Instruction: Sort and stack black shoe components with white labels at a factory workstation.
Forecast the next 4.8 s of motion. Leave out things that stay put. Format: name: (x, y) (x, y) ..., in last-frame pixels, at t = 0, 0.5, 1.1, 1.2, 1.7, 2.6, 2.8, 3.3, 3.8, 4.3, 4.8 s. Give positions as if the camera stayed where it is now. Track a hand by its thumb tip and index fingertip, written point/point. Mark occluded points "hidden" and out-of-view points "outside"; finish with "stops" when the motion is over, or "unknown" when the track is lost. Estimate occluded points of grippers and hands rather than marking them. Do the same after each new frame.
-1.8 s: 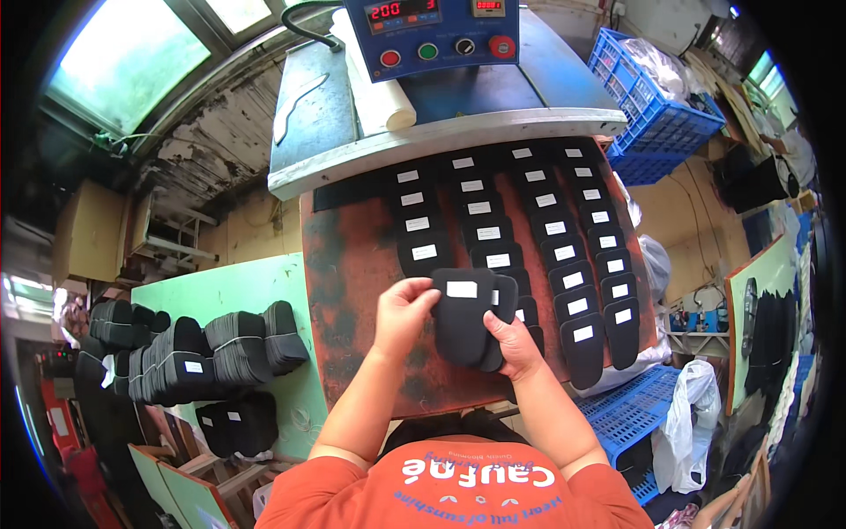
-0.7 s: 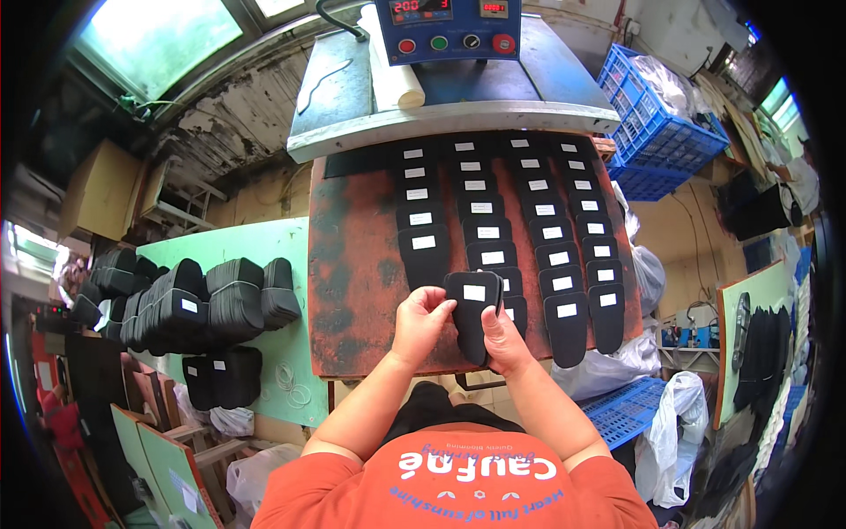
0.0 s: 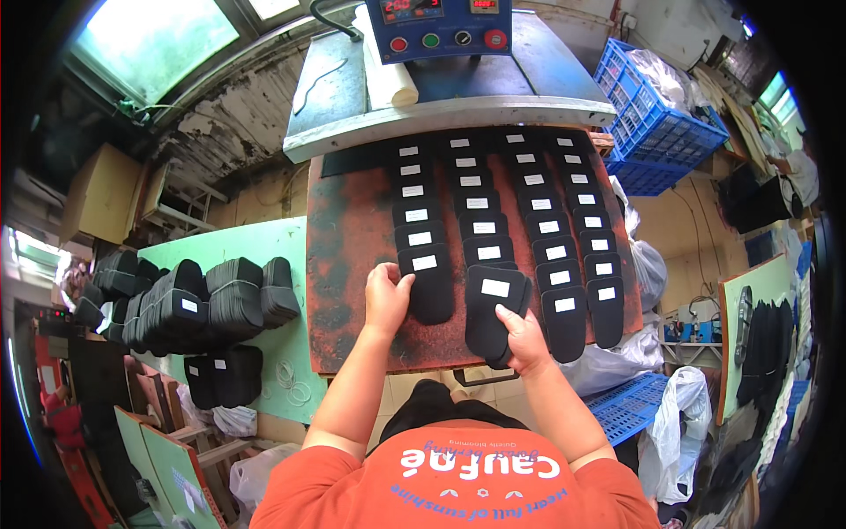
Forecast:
black labeled shoe piece: (492, 312) (433, 310) (440, 293) (440, 293) (440, 293) (440, 293) hidden hidden hidden hidden hidden
black labeled shoe piece: hidden (500, 324) (435, 335) stops
small stack of black shoe pieces: (237, 376) (237, 376) (237, 376) (237, 376) (233, 371) (336, 298) (405, 265) (399, 242) (400, 244) (402, 247) (396, 264)
black labeled shoe piece: hidden hidden hidden hidden hidden hidden (353, 208) (357, 164) stops
black labeled shoe piece: hidden hidden hidden hidden hidden hidden hidden (397, 245) (360, 201) (359, 184) (359, 184)
black labeled shoe piece: hidden hidden hidden hidden hidden hidden hidden hidden (401, 253) (361, 227) (362, 205)
black labeled shoe piece: hidden hidden hidden hidden hidden hidden hidden hidden hidden (408, 256) (362, 245)
left hand: (403, 272)/(395, 269) (403, 291)/(394, 283) (409, 316)/(396, 308) (350, 322)/(335, 314) (249, 387)/(222, 367) (322, 297)/(318, 298) (337, 208)/(339, 212) (383, 224)/(382, 224) (349, 190)/(344, 184) (343, 208)/(340, 203) (342, 226)/(340, 230)
right hand: (497, 306)/(490, 291) (498, 315)/(486, 301) (495, 333)/(501, 310) (494, 335)/(496, 311) (345, 378)/(339, 363) (366, 305)/(376, 271) (443, 274)/(415, 255) (420, 246)/(431, 230) (422, 249)/(426, 229) (427, 250)/(422, 232) (416, 268)/(420, 243)

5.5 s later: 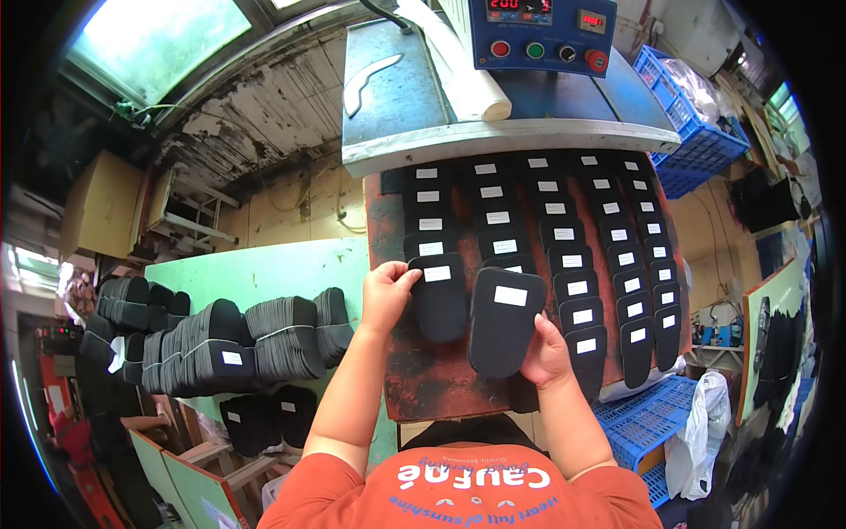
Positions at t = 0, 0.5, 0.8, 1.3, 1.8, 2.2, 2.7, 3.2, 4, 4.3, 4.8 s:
red sliding press tray: (529, 270) (529, 270) (529, 270) (529, 270) (529, 270) (529, 270) (529, 270) (529, 270) (529, 270) (529, 270) (534, 234)
small stack of black shoe pieces: (504, 323) (491, 340) (499, 343) (475, 349) (496, 359) (474, 369) (481, 380) (496, 392) (456, 417) (454, 429) (309, 403)
black labeled shoe piece: (504, 323) (489, 342) (496, 346) (472, 354) (441, 323) (437, 316) stops
black labeled shoe piece: hidden hidden hidden hidden (493, 367) (470, 381) (470, 397) (443, 351) (435, 344) stops
black labeled shoe piece: hidden hidden hidden hidden hidden hidden hidden (491, 407) (446, 378) stops
left hand: (415, 272)/(411, 272) (432, 300)/(415, 284) (429, 310)/(408, 286) (446, 328)/(439, 329) (434, 315)/(423, 306) (450, 351)/(442, 346) (444, 365)/(444, 362) (424, 325)/(408, 320) (432, 426)/(433, 388) (431, 464)/(408, 413) (288, 407)/(270, 388)
right hand: (532, 318)/(518, 292) (508, 337)/(508, 308) (525, 342)/(517, 311) (493, 354)/(500, 318) (516, 362)/(519, 332) (488, 382)/(498, 343) (494, 396)/(506, 362) (512, 407)/(523, 376) (479, 425)/(481, 395) (471, 432)/(470, 416) (595, 385)/(578, 379)

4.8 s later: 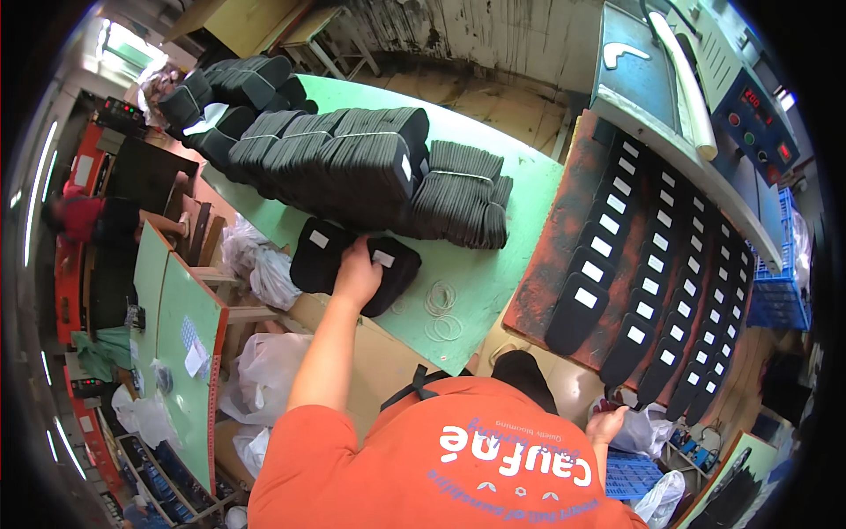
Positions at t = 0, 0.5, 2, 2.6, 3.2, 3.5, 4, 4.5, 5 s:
small stack of black shoe pieces: (386, 274) (323, 338) stops
thick bundle of black shoe pieces: (460, 183) (460, 183) (470, 397) (438, 428) (461, 436) (463, 437) (467, 438) (394, 420) (362, 393)
loose white rubber bands: (442, 312) (442, 312) (442, 312) (442, 312) (399, 374) (420, 341) (431, 347) (417, 356) (417, 356)
left hand: (374, 264)/(367, 235) (435, 296)/(400, 261) (472, 459)/(413, 430) (438, 472)/(428, 463) (401, 400)/(374, 369) (435, 359)/(422, 338) (442, 365)/(415, 335) (319, 394)/(360, 374) (355, 384)/(343, 355)
right hand: (628, 405)/(617, 393) (628, 388)/(622, 378) (491, 484)/(514, 367) (446, 427)/(492, 384) (511, 425)/(486, 401) (512, 426)/(489, 403) (514, 423)/(490, 403) (419, 408)/(422, 379) (491, 360)/(496, 352)

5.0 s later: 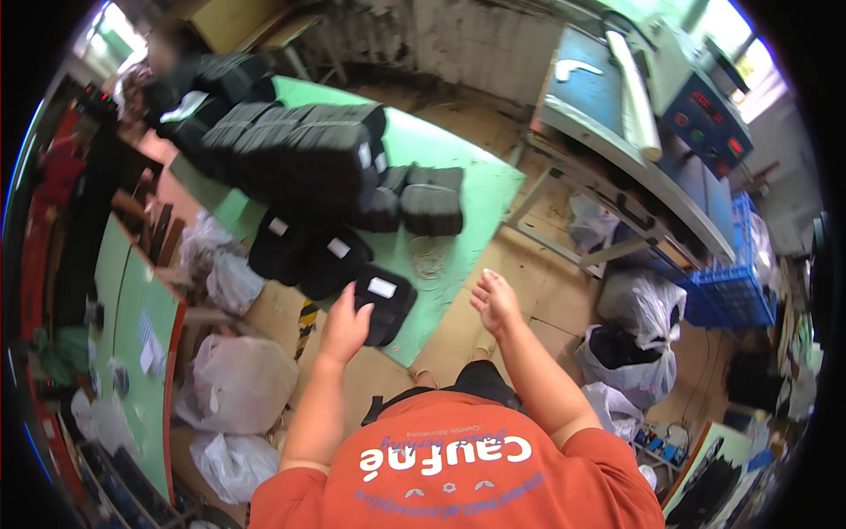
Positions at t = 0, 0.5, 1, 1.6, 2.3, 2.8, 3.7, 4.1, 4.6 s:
red sliding press tray: hidden (607, 196) (603, 226) (610, 266) (597, 268) stops
black labeled shoe piece: hidden hidden hidden hidden hidden hidden (547, 171) (539, 199) hidden
black labeled shoe piece: hidden hidden hidden hidden hidden hidden (538, 192) (528, 216) hidden
thick bundle of black shoe pieces: (381, 305) (401, 298) stops
stack of black labeled shoe pieces: hidden hidden hidden (607, 327) (585, 367) (545, 328) (589, 309) (584, 318) (574, 303)
left hand: (367, 307)/(351, 283) (412, 285)/(405, 259) (536, 275)/(545, 252) (603, 296)/(606, 285) (595, 369)/(601, 347) (594, 190)/(578, 177) (537, 185)/(531, 174) (521, 209)/(527, 206) (559, 310)/(564, 282)
right hand: (483, 270)/(481, 272) (643, 233)/(625, 216) (617, 296)/(600, 283) (611, 365)/(601, 339) (583, 385)/(572, 371) (548, 347)/(565, 331) (603, 324)/(587, 302) (599, 332)/(580, 308) (596, 330)/(578, 308)

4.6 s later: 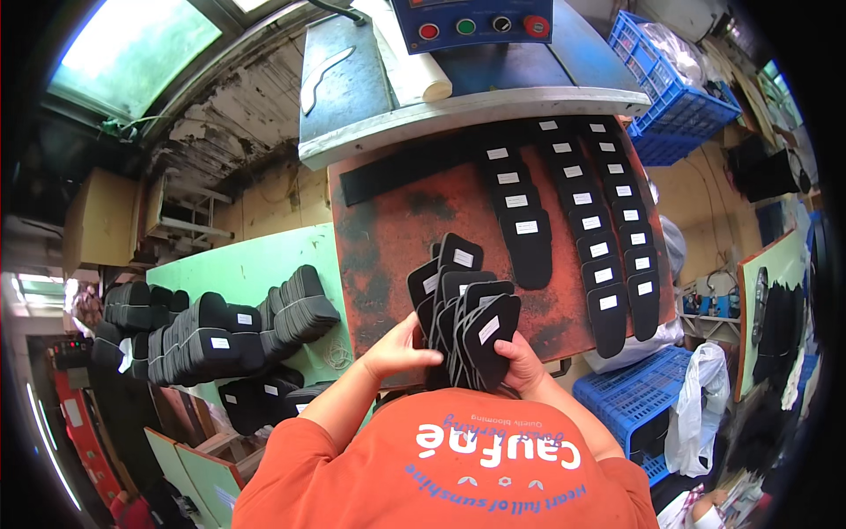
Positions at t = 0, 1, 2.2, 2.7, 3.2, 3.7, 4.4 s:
stack of black labeled shoe pieces: (464, 324) (435, 312) (440, 316) (450, 308) (459, 309) (474, 324) (572, 360)
left hand: (440, 352)/(447, 307) (351, 284)/(397, 276) (387, 280)/(396, 271) (420, 332)/(422, 267) (423, 326)/(405, 289) (356, 367)/(355, 364) (440, 317)/(454, 325)
right hand: (496, 343)/(477, 320) (473, 355)/(459, 304) (476, 350)/(462, 304) (472, 351)/(463, 278) (477, 338)/(474, 272) (482, 353)/(473, 279) (568, 401)/(527, 353)

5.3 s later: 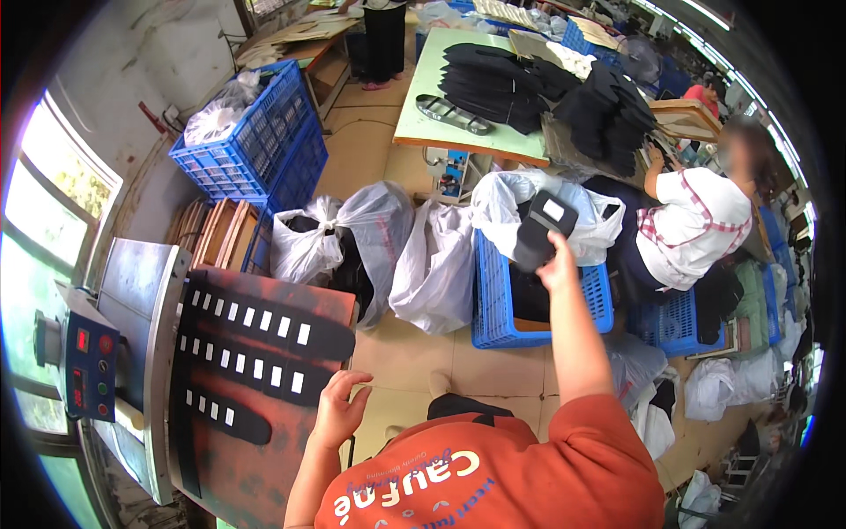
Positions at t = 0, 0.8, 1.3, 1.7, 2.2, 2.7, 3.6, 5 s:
stack of black labeled shoe pieces: (225, 415) (231, 421) (256, 436) (257, 426) (236, 445) (307, 413) (302, 349) (248, 377)
left hand: (366, 392)/(366, 380) (197, 414)/(192, 428) (209, 452)/(191, 460) (195, 448)/(182, 450) (222, 451)/(220, 435) (189, 373)/(187, 384) (217, 317)/(215, 323) (219, 398)/(221, 366)
right hand: (550, 233)/(544, 228) (277, 450)/(245, 425) (273, 440)/(250, 411) (269, 434)/(261, 414) (267, 445)/(243, 428) (328, 419)/(320, 400) (331, 358)/(316, 325) (289, 384)/(233, 354)

